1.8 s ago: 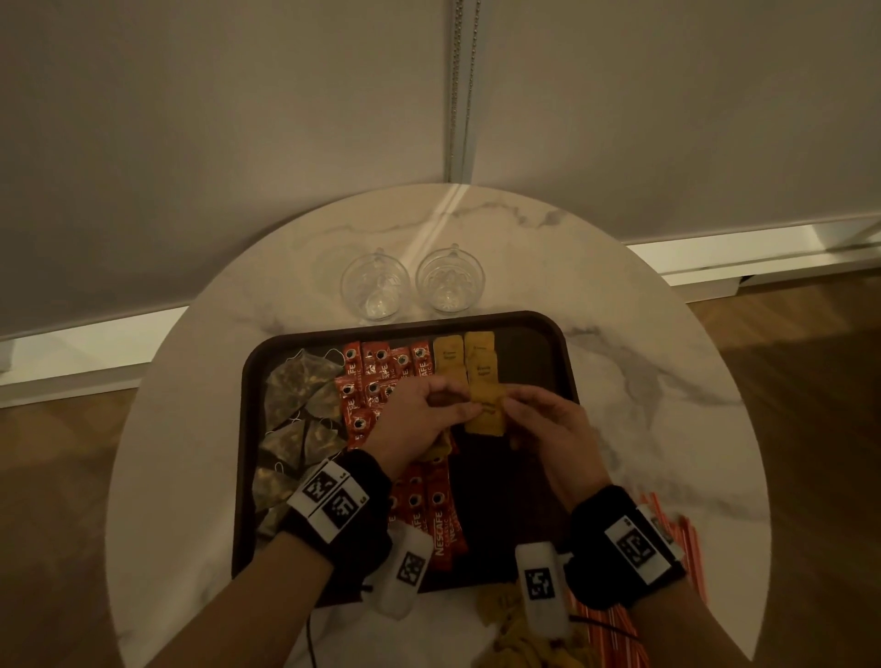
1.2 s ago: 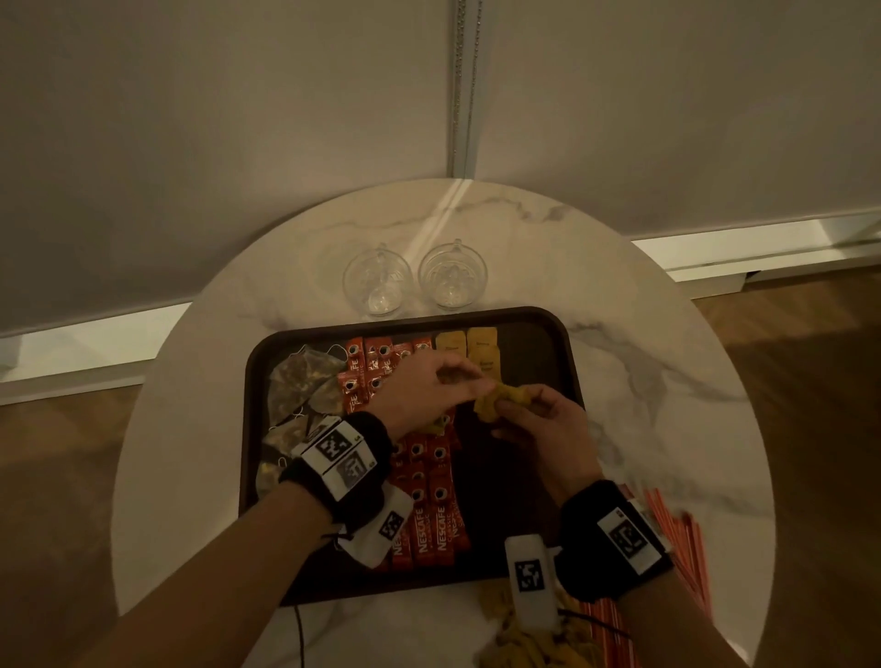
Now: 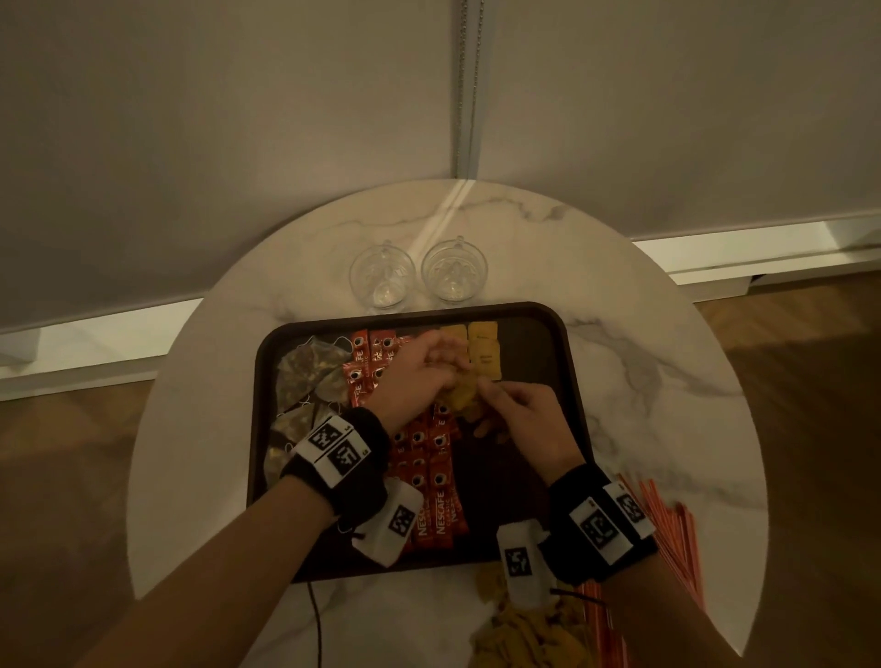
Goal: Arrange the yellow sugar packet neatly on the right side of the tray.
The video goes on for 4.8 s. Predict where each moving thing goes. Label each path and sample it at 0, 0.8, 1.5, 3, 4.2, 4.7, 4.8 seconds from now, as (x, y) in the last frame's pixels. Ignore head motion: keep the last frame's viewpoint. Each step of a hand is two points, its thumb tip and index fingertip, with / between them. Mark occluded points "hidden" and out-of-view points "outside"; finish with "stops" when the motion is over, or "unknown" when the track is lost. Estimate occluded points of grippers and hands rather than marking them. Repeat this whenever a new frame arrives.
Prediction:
yellow sugar packet: (471, 393) (493, 390) (488, 381) stops
bunch of yellow sugar packets: hidden hidden hidden (432, 658) (419, 495) (408, 483) (415, 488)
yellow sugar packet: hidden hidden hidden hidden (462, 480) (467, 451) (488, 442)
left hand: (452, 376)/(468, 346) (493, 366)/(501, 361) (507, 532)/(512, 527) outside/(440, 629) (449, 494)/(446, 465) (437, 476)/(435, 466) (436, 479)/(431, 468)
right hand: (481, 384)/(471, 403) (503, 395)/(503, 408) (572, 453)/(576, 478) outside/(473, 664) (467, 464)/(461, 464) (476, 455)/(475, 451) (494, 444)/(496, 438)

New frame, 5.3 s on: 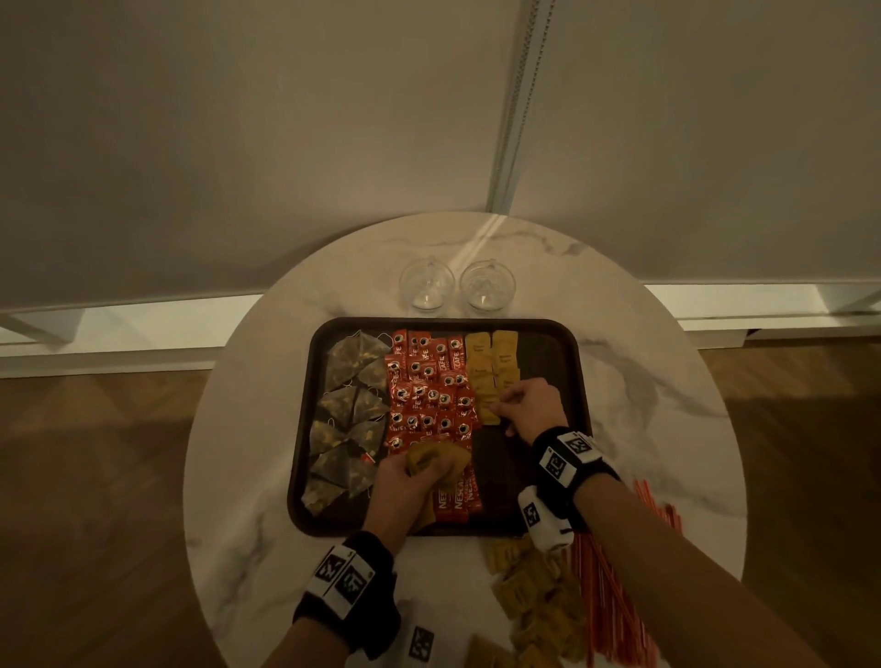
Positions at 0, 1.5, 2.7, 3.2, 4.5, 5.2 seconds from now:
bunch of yellow sugar packets: (436, 461) (461, 434) (425, 467) hidden hidden hidden
yellow sugar packet: (490, 409) (511, 404) (513, 402) (513, 402) hidden hidden
yellow sugar packet: hidden hidden hidden (472, 449) (514, 427) (514, 426)
left hand: (447, 460)/(447, 454) (466, 431)/(469, 427) (428, 429)/(442, 435) (466, 440)/(463, 412) (474, 578)/(476, 577) (543, 598)/(556, 565)
right hand: (493, 405)/(500, 403) (514, 411)/(521, 408) (491, 435)/(498, 439) (495, 443)/(486, 460) (521, 430)/(527, 434) (593, 585)/(589, 598)

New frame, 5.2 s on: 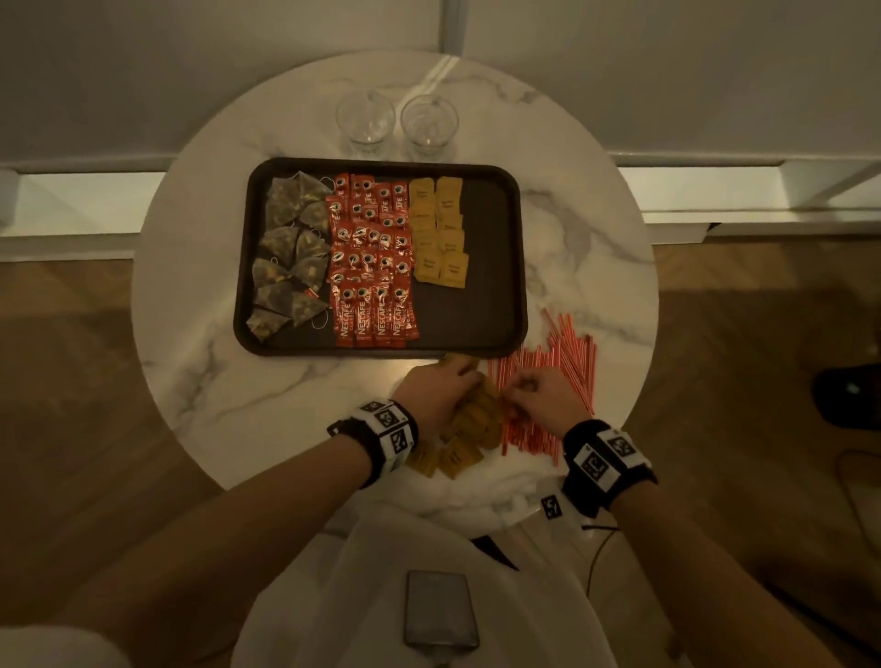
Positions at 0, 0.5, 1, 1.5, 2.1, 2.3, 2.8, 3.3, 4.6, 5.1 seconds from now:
bunch of yellow sugar packets: hidden (427, 391) (401, 378) (380, 352) (382, 373) (382, 374) (386, 360) (413, 312) hidden hidden
yellow sugar packet: hidden hidden (429, 369) (437, 304) (427, 281) (423, 279) stops
yellow sugar packet: hidden hidden hidden hidden hidden hidden hidden (427, 308) (451, 281) (451, 280)
yellow sugar packet: hidden hidden hidden hidden hidden hidden hidden hidden (393, 345) (391, 297)
left hand: (465, 399)/(479, 377) (443, 404)/(438, 402) (420, 386)/(424, 374) (395, 351)/(393, 353) (384, 380)/(391, 375) (386, 377)/(389, 375) (390, 359)/(395, 356) (428, 308)/(435, 302) (397, 333)/(404, 337) (394, 290)/(392, 265)
right hand: (508, 388)/(504, 398) (451, 398)/(449, 398) (428, 379)/(432, 379) (438, 307)/(449, 305) (437, 302)/(444, 304) (424, 294)/(431, 302) (423, 281)/(436, 302) (434, 319)/(433, 323) (450, 264)/(463, 272) (405, 294)/(400, 296)

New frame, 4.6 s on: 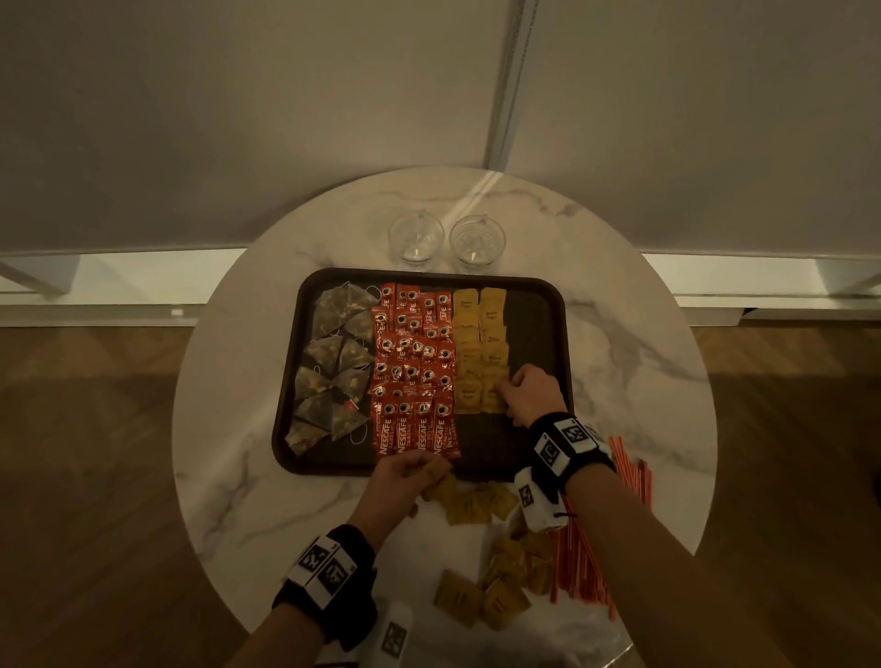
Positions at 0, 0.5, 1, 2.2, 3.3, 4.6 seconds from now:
yellow sugar packet: (436, 474) (439, 425) (459, 434) (468, 419) stops
yellow sugar packet: hidden hidden hidden (471, 520) (391, 526) (434, 487)
yellow sugar packet: hidden hidden hidden (496, 503) (477, 525) (527, 471)
left hand: (442, 462)/(449, 466) (443, 424)/(441, 395) (443, 425)/(442, 405) (469, 515)/(461, 502) (364, 500)/(393, 500) (428, 485)/(437, 476)
right hand: (494, 380)/(508, 387) (455, 427)/(449, 427) (471, 441)/(466, 438) (498, 506)/(501, 497) (482, 530)/(482, 526) (538, 477)/(534, 466)

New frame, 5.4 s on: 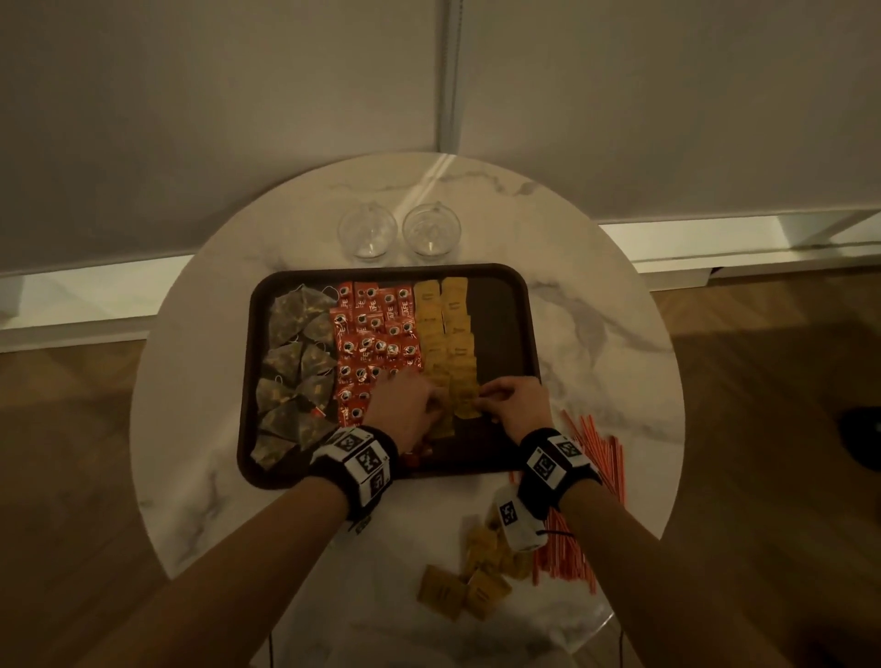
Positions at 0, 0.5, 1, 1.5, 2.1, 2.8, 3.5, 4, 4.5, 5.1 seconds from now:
bunch of yellow sugar packets: hidden hidden (479, 570) (430, 571) (401, 594) (415, 549) (409, 508) (416, 506) (411, 510) (409, 518)
yellow sugar packet: hidden hidden hidden hidden (433, 589) (488, 491) (468, 415) (470, 416) (475, 423) (473, 428)
left hand: (445, 404)/(449, 397) (465, 480)/(468, 472) (485, 584)/(477, 542) (457, 578)/(444, 549) (418, 589)/(414, 557) (427, 553)/(430, 530) (414, 516)/(413, 500) (423, 511)/(424, 493) (414, 513)/(415, 497) (412, 522)/(409, 514)
right hand: (474, 403)/(478, 396) (499, 404)/(501, 419) (528, 591)/(528, 612) (464, 592)/(460, 571) (445, 601)/(442, 583) (499, 504)/(502, 493) (472, 420)/(481, 414) (476, 419)/(480, 413) (484, 424)/(493, 402) (481, 429)/(485, 424)

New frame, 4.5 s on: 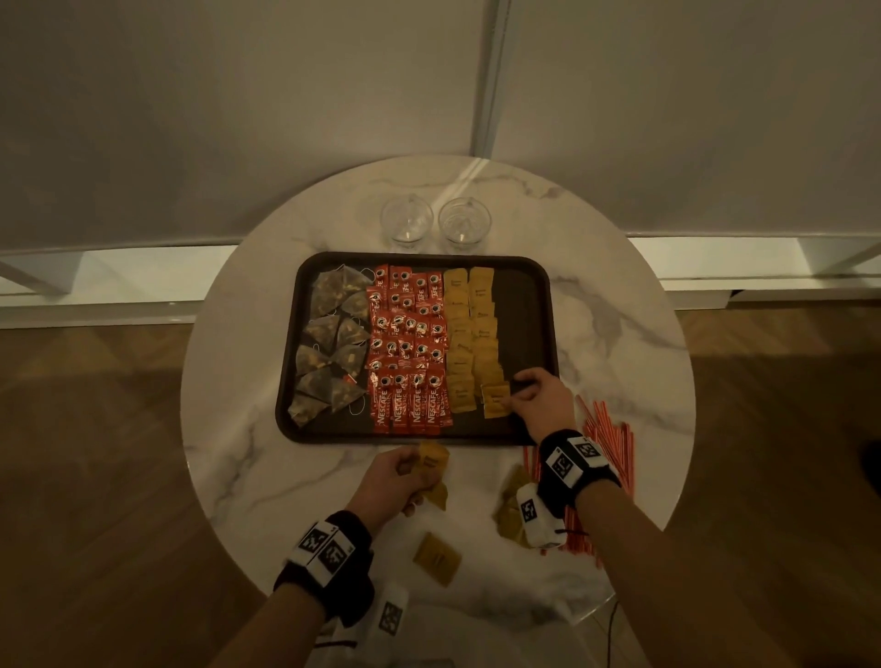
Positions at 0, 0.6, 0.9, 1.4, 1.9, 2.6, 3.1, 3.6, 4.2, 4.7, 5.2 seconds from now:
bunch of yellow sugar packets: (432, 471) (429, 479) (428, 476) (426, 477) (428, 473) (429, 453) (441, 504) (405, 516) (410, 528) (406, 524) (375, 509)
yellow sugar packet: hidden hidden hidden hidden hidden hidden (464, 439) (463, 406) stops
left hand: (435, 473)/(436, 460) (432, 482)/(429, 477) (431, 479)/(431, 473) (427, 480)/(424, 470) (429, 473)/(429, 463) (430, 450)/(425, 439) (451, 481)/(450, 469) (410, 487)/(416, 482) (415, 495)/(421, 497) (410, 491)/(420, 494) (381, 487)/(396, 482)
right hand: (504, 401)/(513, 382) (500, 406)/(505, 400) (503, 398)/(507, 395) (498, 406)/(505, 402) (489, 390)/(503, 384) (501, 379)/(500, 387) (476, 438)/(476, 435) (478, 406)/(471, 402) (463, 459)/(461, 417) (449, 448)/(458, 402) (470, 474)/(462, 457)

